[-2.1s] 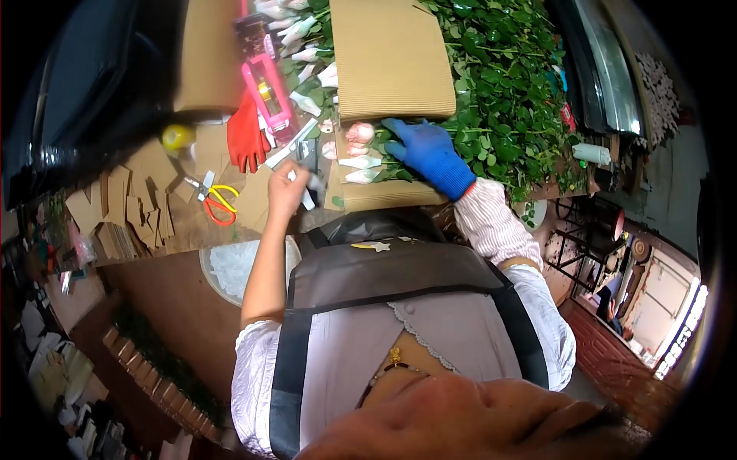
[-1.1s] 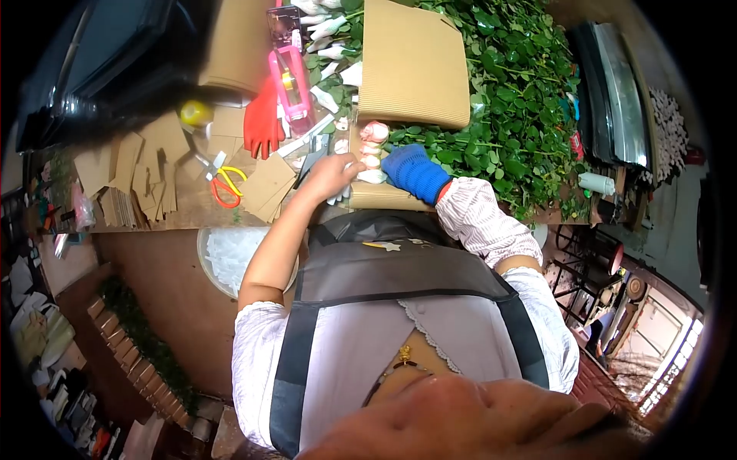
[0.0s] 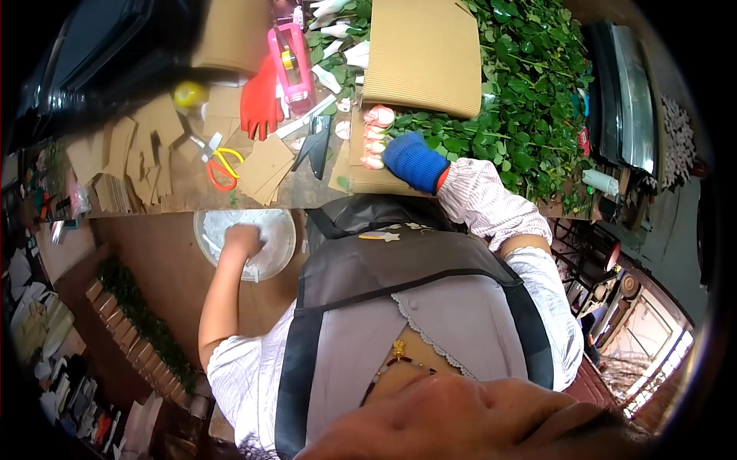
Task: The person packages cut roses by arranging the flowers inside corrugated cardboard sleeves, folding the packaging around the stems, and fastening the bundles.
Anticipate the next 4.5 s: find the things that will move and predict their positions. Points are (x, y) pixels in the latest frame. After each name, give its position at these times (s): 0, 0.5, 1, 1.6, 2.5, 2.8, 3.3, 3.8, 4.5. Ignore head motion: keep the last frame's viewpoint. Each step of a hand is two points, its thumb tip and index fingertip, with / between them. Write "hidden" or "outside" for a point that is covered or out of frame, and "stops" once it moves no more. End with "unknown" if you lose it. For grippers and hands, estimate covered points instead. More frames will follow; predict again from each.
long corrugated cardboard sheet: (423, 55) (423, 55) (423, 55) (423, 55) (423, 55) (425, 48) (454, 117) (411, 155) (399, 178)
left hand: (266, 242)/(254, 238) (375, 163)/(360, 119) (377, 154)/(366, 124) (378, 144)/(371, 132) (377, 133)/(368, 117) (379, 132)/(371, 114) (376, 131)/(368, 114) (397, 163)/(409, 126) (390, 148)/(410, 126)
right hand: (398, 164)/(398, 163) (396, 151)/(398, 148) (396, 149)/(399, 147) (398, 139)/(402, 130) (396, 131)/(386, 119) (419, 121)/(411, 106) (488, 137)/(480, 117) (417, 163)/(410, 135) (284, 179)/(267, 158)

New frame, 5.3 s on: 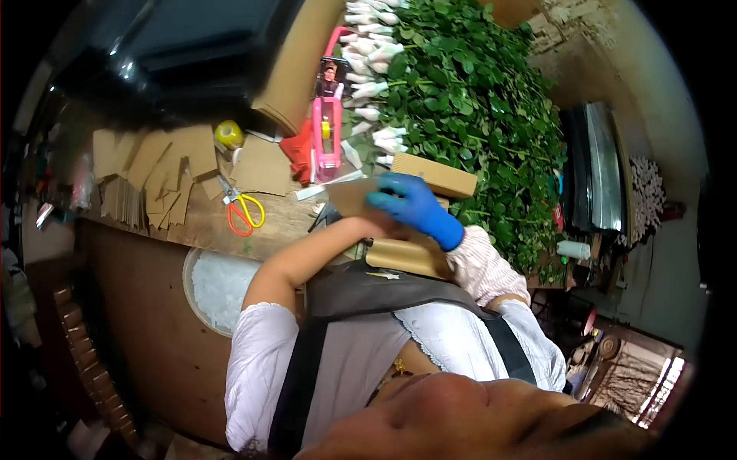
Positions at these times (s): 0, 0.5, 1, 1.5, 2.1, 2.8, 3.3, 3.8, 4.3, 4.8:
long corrugated cardboard sheet: (405, 251) (405, 251) (404, 256) (415, 242) (415, 241) (413, 242) (410, 244) (414, 245) (423, 250) (407, 245)
small flat cardboard divider: (355, 197) (391, 212) (399, 205) (403, 209) (403, 211) (403, 212) (406, 212) (406, 215) (417, 219) (403, 213)
leafy pink rose: hidden hidden hidden hidden hidden (464, 162) (503, 154) (479, 181) (461, 242) (451, 243)
left hand: (403, 233)/(415, 205) (371, 216)/(380, 191) (395, 221)/(394, 215) (400, 222)/(401, 216) (396, 223)/(399, 216) (395, 224)/(398, 216) (393, 224)/(397, 216) (394, 225)/(398, 218) (407, 248)/(418, 204) (387, 237)/(396, 223)
right hand: (373, 201)/(369, 186) (407, 209)/(414, 217) (417, 261)/(411, 238) (476, 214)/(479, 204) (505, 170)/(509, 160) (500, 174)/(496, 163) (521, 164)/(521, 153) (509, 185)/(505, 178) (465, 248)/(465, 247) (461, 258)/(459, 247)

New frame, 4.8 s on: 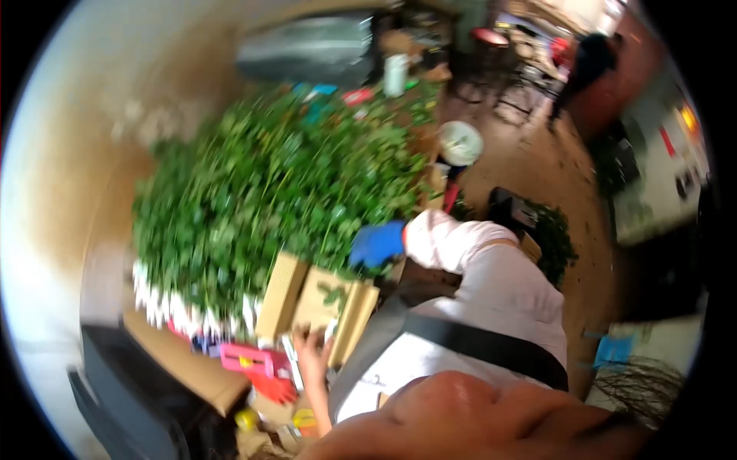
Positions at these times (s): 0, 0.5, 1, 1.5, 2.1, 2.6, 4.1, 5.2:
leafy pink rose: (355, 264) (342, 293) (346, 299) stops
leafy pink rose: hidden (281, 240) (281, 255) (340, 295) hidden hidden (336, 292) (336, 292)
leafy pink rose: hidden hidden hidden (283, 230) (316, 270) (335, 282) (327, 287) (324, 289)
leafy pink rose: hidden hidden hidden hidden hidden (287, 231) (336, 262) (316, 280)
left hand: (332, 340)/(321, 330) (330, 338)/(326, 328) (330, 338)/(321, 329) (331, 336)/(317, 323) (323, 332)/(295, 325) (317, 330)/(303, 321) (313, 326)/(290, 323) (310, 325)/(293, 319)
right hand: (367, 264)/(355, 264) (280, 227)/(274, 225) (287, 241)/(279, 241) (291, 219)/(285, 220) (320, 240)/(306, 257) (290, 224)/(288, 226) (344, 200)/(343, 201) (283, 231)/(276, 231)

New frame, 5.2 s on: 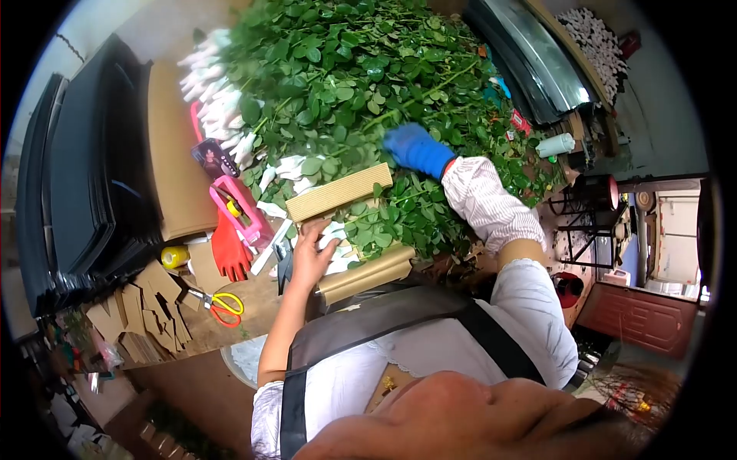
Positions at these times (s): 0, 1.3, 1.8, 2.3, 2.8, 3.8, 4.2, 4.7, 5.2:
bunch of white bud nets: hidden (325, 218) (319, 224) (309, 234) (295, 271) (313, 264) (315, 285) (290, 329) hidden
leafy pink rose: (380, 248) (380, 248) (380, 248) (380, 248) (380, 248) (380, 248) (369, 250) (366, 252) (364, 257)
leafy pink rose: (380, 237) (380, 237) (380, 237) (380, 237) (380, 237) (362, 236) stops
leafy pink rose: (378, 225) (370, 223) (361, 221) (361, 221) (359, 222) stops
leafy pink rose: (380, 213) (365, 213) (358, 212) (350, 214) (340, 226) stops
leafy pink rose: (374, 147) (371, 210) (363, 204) (364, 200) (363, 207) stops
left hand: (337, 242)/(328, 221) (335, 240)/(319, 227) (316, 231)/(313, 238) (315, 230)/(314, 240) (291, 255)/(290, 261) (308, 252)/(309, 255) (329, 266)/(319, 269) (284, 316)/(284, 327) (338, 265)/(302, 236)
right hand: (394, 147)/(387, 139) (400, 214)/(388, 196) (347, 220)/(352, 208) (346, 221)/(355, 211) (347, 237)/(353, 215) (349, 244)/(352, 236) (357, 261)/(359, 250) (357, 253)/(359, 249) (356, 253)/(355, 250)

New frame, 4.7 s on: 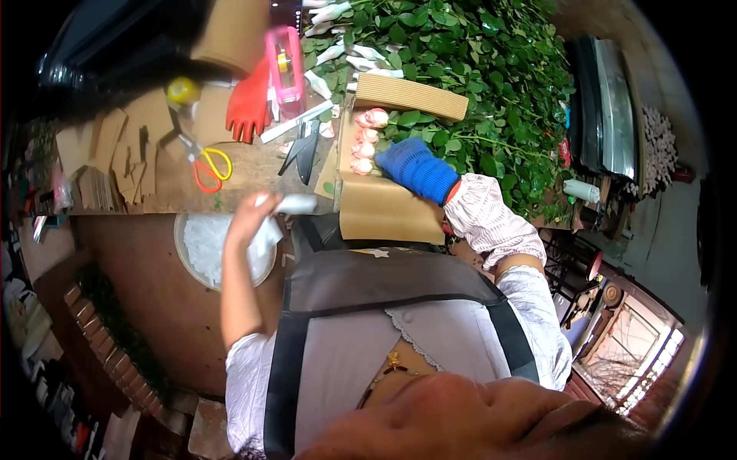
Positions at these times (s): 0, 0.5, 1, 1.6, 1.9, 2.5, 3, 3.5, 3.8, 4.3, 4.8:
long corrugated cardboard sheet: (391, 209) (391, 209) (391, 209) (391, 209) (391, 209) (391, 209) (391, 209) (391, 209) (395, 211) (392, 141) (388, 150)
leafy pink rose: (397, 125) (397, 125) (397, 125) (397, 125) (402, 132) (401, 136) (402, 135) (406, 137) (412, 135) hidden hidden
left hand: (279, 197)/(273, 210) (366, 168)/(344, 121) (368, 161)/(361, 127) (367, 146)/(361, 135) (368, 147)/(360, 132) (370, 135)/(360, 124) (371, 135)/(360, 124) (369, 134)/(367, 110) (368, 133)/(365, 111) (336, 128)/(338, 119) (384, 160)/(392, 123)
right hand: (390, 166)/(393, 165) (387, 167)/(386, 164) (385, 158)/(386, 155) (388, 151)/(392, 141) (380, 137)/(384, 124) (401, 142)/(400, 135) (393, 129)/(382, 123) (419, 142)/(417, 127) (446, 246)/(441, 238) (400, 153)/(413, 128) (390, 161)/(397, 153)

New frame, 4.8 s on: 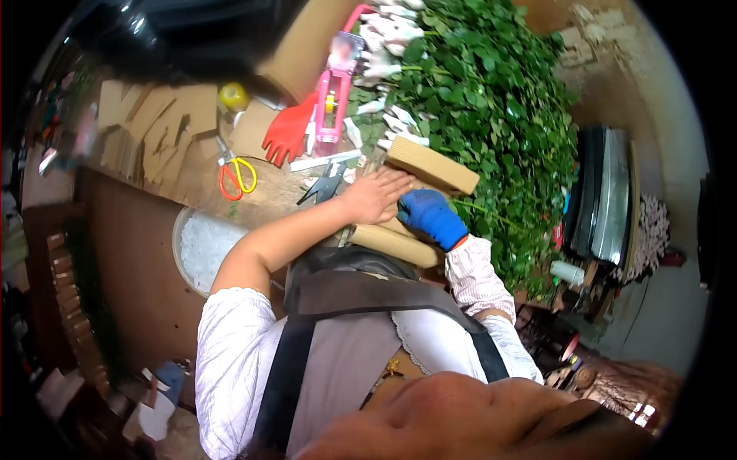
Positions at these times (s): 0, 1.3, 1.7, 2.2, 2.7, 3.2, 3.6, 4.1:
long corrugated cardboard sheet: (401, 207) (400, 215) (405, 208) (437, 212) (482, 212) stops
small flat cardboard divider: (251, 130) (406, 203) (394, 201) (413, 201) (422, 191) stops
leafy pink rose: hidden hidden hidden (476, 164) (451, 232) (435, 240) stops
leafy pink rose: hidden hidden hidden hidden hidden (459, 155) (473, 211) (442, 228)
left hand: (395, 215)/(411, 185) (395, 209)/(406, 186) (372, 195)/(384, 185) (391, 208)/(395, 202) (391, 232)/(399, 180) (385, 228)/(396, 219) (387, 228)/(400, 191) (387, 230)/(402, 208)
right hand: (400, 217)/(407, 212) (418, 197)/(418, 203) (409, 196)/(414, 209) (491, 166)/(495, 158) (484, 249)/(478, 236) (475, 154)/(473, 146) (498, 217)/(496, 210) (494, 162)/(491, 156)

